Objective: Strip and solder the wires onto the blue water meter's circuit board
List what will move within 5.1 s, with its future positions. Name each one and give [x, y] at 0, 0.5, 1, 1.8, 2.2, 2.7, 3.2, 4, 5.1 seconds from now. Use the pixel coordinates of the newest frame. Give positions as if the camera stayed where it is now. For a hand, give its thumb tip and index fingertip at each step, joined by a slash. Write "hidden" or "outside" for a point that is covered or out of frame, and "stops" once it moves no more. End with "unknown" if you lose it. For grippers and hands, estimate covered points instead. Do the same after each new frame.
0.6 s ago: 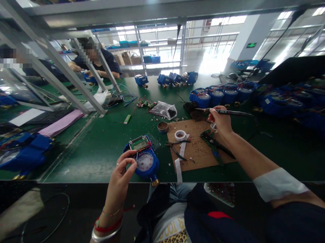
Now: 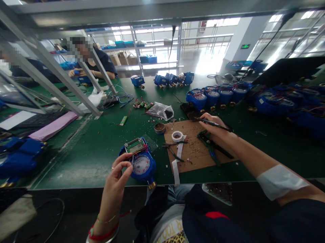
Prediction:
black soldering iron: [212, 124] [216, 108] [206, 131] [202, 127] [199, 125] [198, 126] [198, 126] hidden [181, 150]
right hand: [202, 123]/[202, 120] [206, 109]/[204, 112] [199, 127]/[195, 124] unknown

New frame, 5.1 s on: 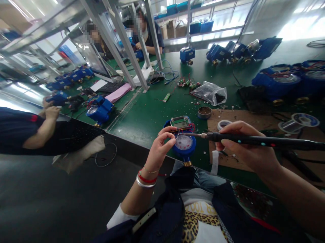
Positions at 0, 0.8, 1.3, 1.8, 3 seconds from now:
black soldering iron: [249, 140] [248, 142] [248, 140] [258, 137] hidden
right hand: [222, 142]/[222, 134] [215, 147]/[215, 138] [222, 144]/[223, 133] [232, 140]/[233, 130] [235, 98]/[234, 100]

